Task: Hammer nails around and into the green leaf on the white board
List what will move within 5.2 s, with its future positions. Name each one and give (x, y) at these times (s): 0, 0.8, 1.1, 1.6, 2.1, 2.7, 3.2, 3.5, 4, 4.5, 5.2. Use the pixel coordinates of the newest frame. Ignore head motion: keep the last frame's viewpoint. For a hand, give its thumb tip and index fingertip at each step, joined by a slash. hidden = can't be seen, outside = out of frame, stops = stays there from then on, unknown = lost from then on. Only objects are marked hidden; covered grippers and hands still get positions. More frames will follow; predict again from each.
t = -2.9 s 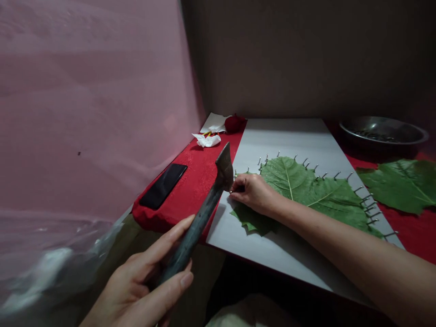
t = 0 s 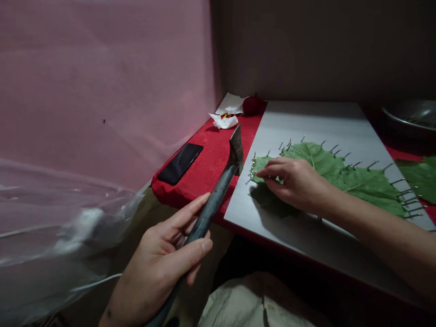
hammer with dark blue-grey handle: (210, 211) (210, 208) (213, 207) (219, 204) (225, 206) (219, 202) (218, 201) (222, 204) (216, 199) (213, 195) (223, 208)
left hand: (216, 235)/(211, 196) (213, 234)/(210, 196) (216, 232)/(211, 195) (224, 229)/(219, 193) (227, 235)/(225, 195) (222, 231)/(214, 191) (219, 231)/(210, 191) (223, 233)/(217, 194) (220, 228)/(209, 188) (217, 228)/(200, 186) (230, 227)/(223, 194)
right hand: (268, 179)/(256, 184) (250, 199)/(246, 178) (248, 198)/(246, 177) (247, 197)/(245, 180) (247, 198)/(246, 185) (248, 198)/(245, 177) (247, 198)/(246, 178) (247, 199)/(246, 179) (247, 200)/(246, 180) (247, 200)/(247, 179) (246, 201)/(247, 184)

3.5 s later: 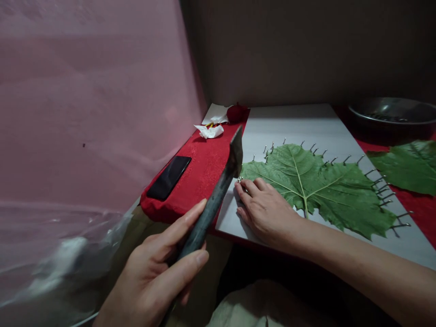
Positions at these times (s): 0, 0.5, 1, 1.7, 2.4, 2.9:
hammer with dark blue-grey handle: (208, 216) (201, 211) (198, 208) (211, 220) (208, 212) (207, 213)
left hand: (209, 246)/(203, 206) (205, 242)/(195, 201) (201, 242)/(185, 200) (217, 238)/(211, 205) (210, 243)/(201, 202) (208, 239)/(202, 202)

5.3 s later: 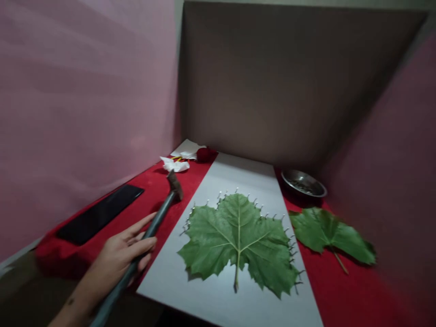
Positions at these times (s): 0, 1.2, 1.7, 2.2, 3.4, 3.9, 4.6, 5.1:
hammer with dark blue-grey handle: (151, 231) hidden (159, 224) (155, 233) (155, 235) stops
small steel nail: hidden (307, 165) (306, 170) (305, 191) hidden hidden hidden hidden

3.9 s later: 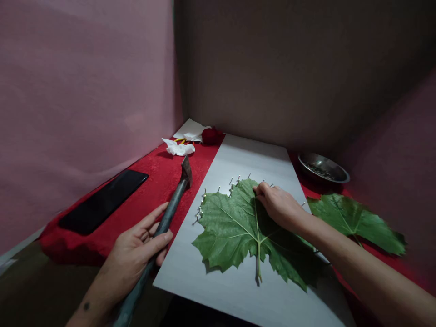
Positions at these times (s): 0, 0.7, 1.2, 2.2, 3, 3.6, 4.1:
right hand: (260, 196)/(260, 198) (260, 193)/(259, 194) (259, 195)/(258, 196) (254, 176)/(254, 177) (252, 180)/(252, 179) stops

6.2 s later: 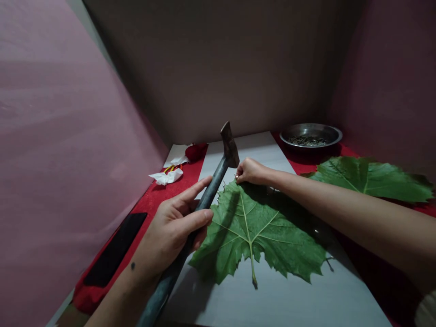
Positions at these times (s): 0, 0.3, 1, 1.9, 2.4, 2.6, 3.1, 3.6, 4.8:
hammer with dark blue-grey handle: (202, 209) (206, 210) (196, 214) (195, 228) (211, 214) (207, 211) (210, 213) stops
left hand: (216, 209)/(211, 179) (222, 209)/(216, 181) (207, 217)/(202, 187) (205, 234)/(206, 193) (224, 217)/(225, 184) (220, 215)/(218, 180) (222, 218)/(217, 182) (225, 220)/(224, 187) (225, 219)/(223, 185)
right hand: (238, 182)/(238, 182) (238, 182)/(237, 182) (243, 173)/(239, 174) (228, 200)/(234, 184) stops

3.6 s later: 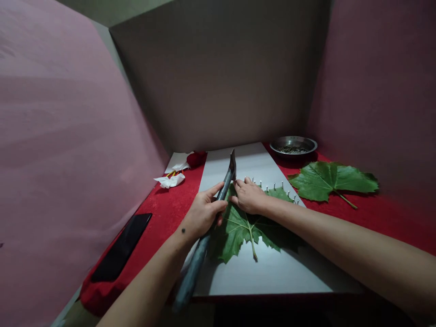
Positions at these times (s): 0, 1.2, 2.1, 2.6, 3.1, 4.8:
hammer with dark blue-grey handle: (218, 204) (217, 204) (216, 201) (192, 213) (181, 229) (162, 235)
left hand: (230, 205)/(227, 182) (230, 204)/(226, 181) (229, 200)/(223, 175) (206, 209)/(197, 185) (189, 229)/(180, 210) (173, 246)/(157, 229)
right hand: (226, 195)/(232, 186) (226, 195)/(232, 186) (226, 196)/(233, 187) (226, 196)/(233, 188) (229, 196)/(232, 188) (291, 149)/(291, 150)

